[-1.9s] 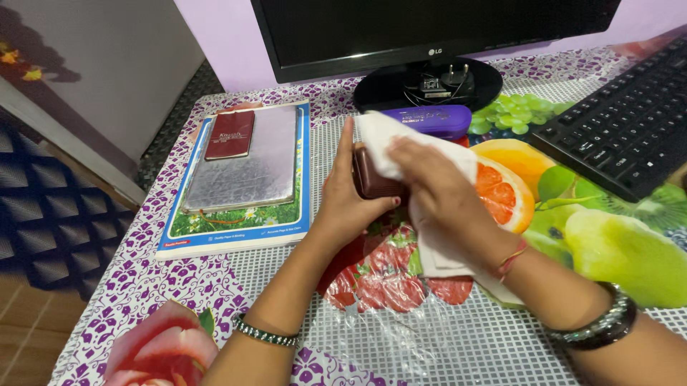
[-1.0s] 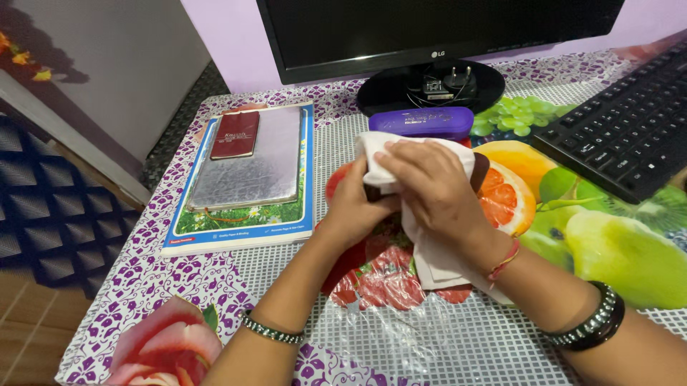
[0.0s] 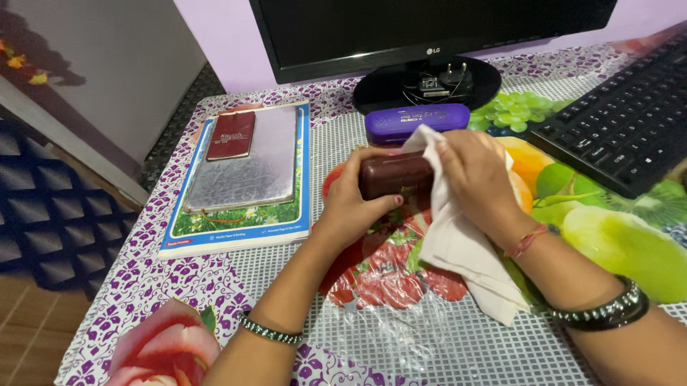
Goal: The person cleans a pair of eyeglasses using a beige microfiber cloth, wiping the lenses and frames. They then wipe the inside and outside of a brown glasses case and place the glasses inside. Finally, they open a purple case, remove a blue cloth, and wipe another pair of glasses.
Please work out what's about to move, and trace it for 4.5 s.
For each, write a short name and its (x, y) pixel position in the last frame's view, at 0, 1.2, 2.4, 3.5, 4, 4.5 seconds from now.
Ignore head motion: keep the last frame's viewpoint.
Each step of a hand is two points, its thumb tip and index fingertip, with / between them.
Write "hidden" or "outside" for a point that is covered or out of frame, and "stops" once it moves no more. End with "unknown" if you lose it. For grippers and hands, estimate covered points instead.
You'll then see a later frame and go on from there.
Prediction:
brown glasses case: (416, 174) (402, 152) (407, 165) stops
beige microfiber cloth: (459, 227) (463, 214) (423, 213) (430, 212) stops
left hand: (399, 203)/(384, 153) (390, 175)/(380, 160) (374, 165)/(378, 168) (363, 159)/(373, 167) stops
right hand: (440, 145)/(438, 143) (466, 124)/(456, 120) (432, 162)/(420, 129) (442, 155)/(427, 135) (433, 158)/(423, 139) (457, 147)/(442, 129)

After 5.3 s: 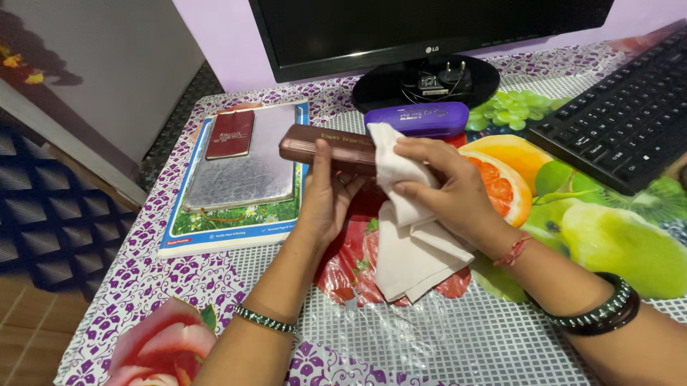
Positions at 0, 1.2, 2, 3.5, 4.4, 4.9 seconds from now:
brown glasses case: (341, 151) (367, 180) (376, 206) (378, 202) (360, 184) (361, 176)
beige microfiber cloth: (413, 223) (399, 217) (408, 225) (422, 240) (392, 251) (395, 252)
left hand: (317, 143)/(347, 142) (342, 151)/(383, 176) (361, 170)/(383, 181) (364, 159)/(394, 178) (343, 160)/(362, 155) (337, 153)/(365, 158)
right hand: (398, 191)/(396, 150) (374, 221)/(355, 196) (383, 194)/(371, 172) (417, 161)/(408, 146) (382, 204)/(353, 176) (383, 213)/(357, 192)

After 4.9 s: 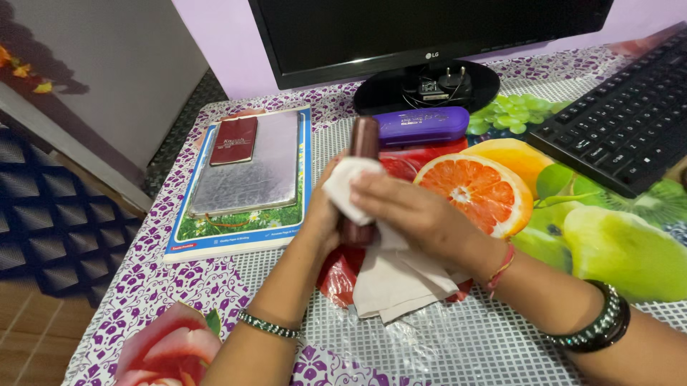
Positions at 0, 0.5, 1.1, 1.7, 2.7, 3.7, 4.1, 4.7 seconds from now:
brown glasses case: (362, 180) (378, 198) (370, 178) (371, 187) (374, 188) (384, 213) (383, 215) (380, 206)
beige microfiber cloth: (395, 255) (407, 243) (410, 245) (406, 249) (407, 252) (421, 246) (422, 243) (426, 240)
left hand: (337, 158)/(366, 162) (377, 173)/(390, 156) (345, 152)/(380, 158) (350, 163)/(378, 170) (356, 164)/(379, 168) (383, 179)/(399, 189) (381, 180)/(400, 189) (376, 175)/(396, 183)
right hand: (384, 217)/(357, 196) (407, 178)/(388, 152) (396, 192)/(375, 163) (389, 210)/(366, 190) (391, 203)/(374, 191) (417, 161)/(407, 150) (408, 169)/(405, 146) (429, 150)/(414, 144)

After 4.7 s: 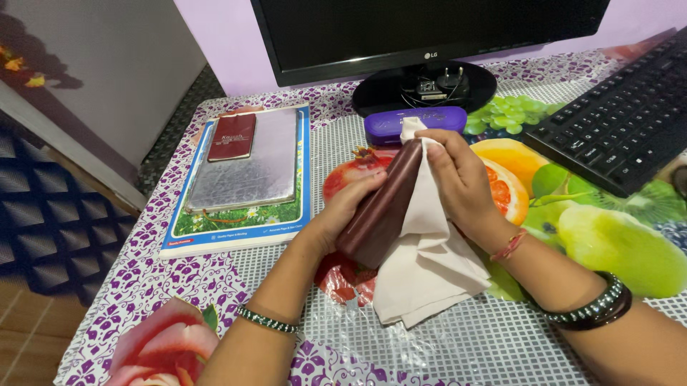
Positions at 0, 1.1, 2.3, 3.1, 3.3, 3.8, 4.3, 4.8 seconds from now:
brown glasses case: (383, 204) (373, 178) (352, 164) (381, 188) (369, 176) (316, 162) (272, 160) (272, 170)
beige microfiber cloth: (429, 238) (420, 248) (411, 267) (416, 251) (416, 257) (420, 254) stops
left hand: (380, 172)/(400, 181) (354, 154)/(382, 160) (319, 144)/(368, 150) (364, 157)/(381, 159) (351, 156)/(368, 156) (310, 143)/(287, 126) (264, 150)/(247, 133) (269, 163)/(264, 170)
right hand: (434, 148)/(419, 142) (414, 170)/(403, 152) (368, 234)/(351, 221) (408, 178)/(390, 157) (396, 197)/(374, 181) (416, 195)/(392, 182) (411, 201)/(387, 193) (413, 202)/(389, 196)

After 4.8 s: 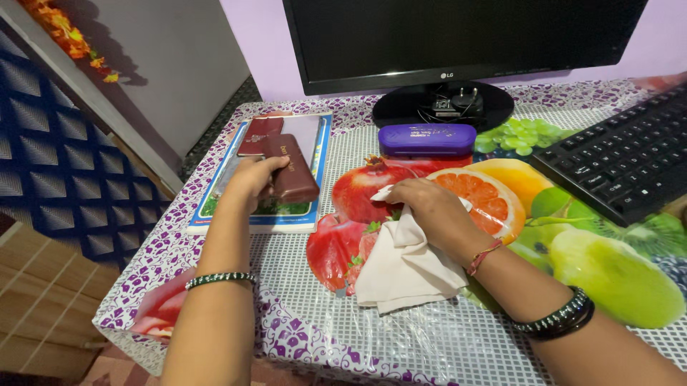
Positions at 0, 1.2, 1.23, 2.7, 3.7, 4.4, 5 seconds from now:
brown glasses case: (288, 167) (271, 166) (271, 166) (292, 148) (297, 125) stops
beige microfiber cloth: (408, 255) (402, 257) (402, 257) (402, 251) (407, 244) (445, 208) (442, 213)
purple glasses case: (426, 139) (426, 139) (426, 139) (426, 139) (426, 139) (435, 132) (399, 142)
left hand: (285, 160)/(281, 166) (271, 171)/(251, 158) (275, 174)/(254, 156) (297, 170)/(257, 157) (306, 157)/(287, 127) (411, 162)/(391, 108) (388, 150)/(372, 135)
right hand: (405, 206)/(384, 198) (408, 206)/(383, 200) (408, 206)/(383, 200) (405, 210)/(383, 198) (404, 207)/(384, 197) (467, 162)/(459, 154) (469, 168)/(465, 162)

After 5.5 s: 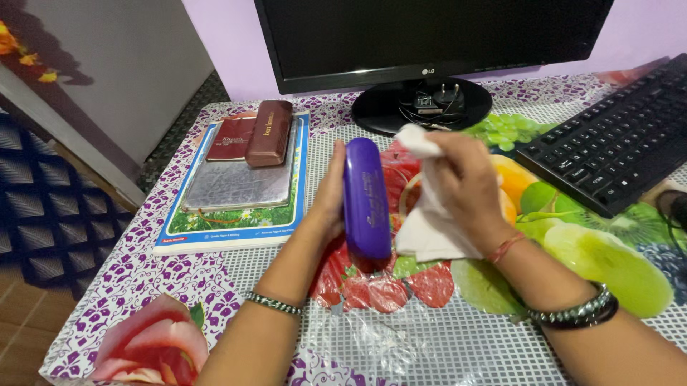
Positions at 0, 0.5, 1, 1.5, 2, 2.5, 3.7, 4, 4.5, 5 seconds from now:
beige microfiber cloth: (435, 209) (401, 229) (416, 213) stops
purple glasses case: (367, 202) (366, 209) (361, 228) (368, 199) (391, 174) (391, 175) (410, 167) (406, 159) (369, 153) (370, 146)
dark thin-framed eyeglasses: hidden hidden hidden hidden hidden hidden (407, 189) (401, 182) (399, 162) (397, 167)
left hand: (337, 144)/(374, 171) (354, 148)/(386, 165) (375, 170)/(391, 184) (335, 140)/(375, 168) (382, 173)/(371, 159) (383, 172)/(374, 157) (389, 198)/(363, 126) (386, 199)/(355, 124) (363, 183)/(320, 138) (337, 147)/(332, 129)
right hand: (433, 163)/(429, 143) (400, 196)/(379, 174) (381, 237)/(365, 186) (389, 226)/(391, 174) (408, 190)/(412, 163) (407, 188)/(413, 166) (451, 149)/(462, 136) (424, 178)/(425, 167) (424, 168)/(426, 156) (421, 173)/(425, 164)

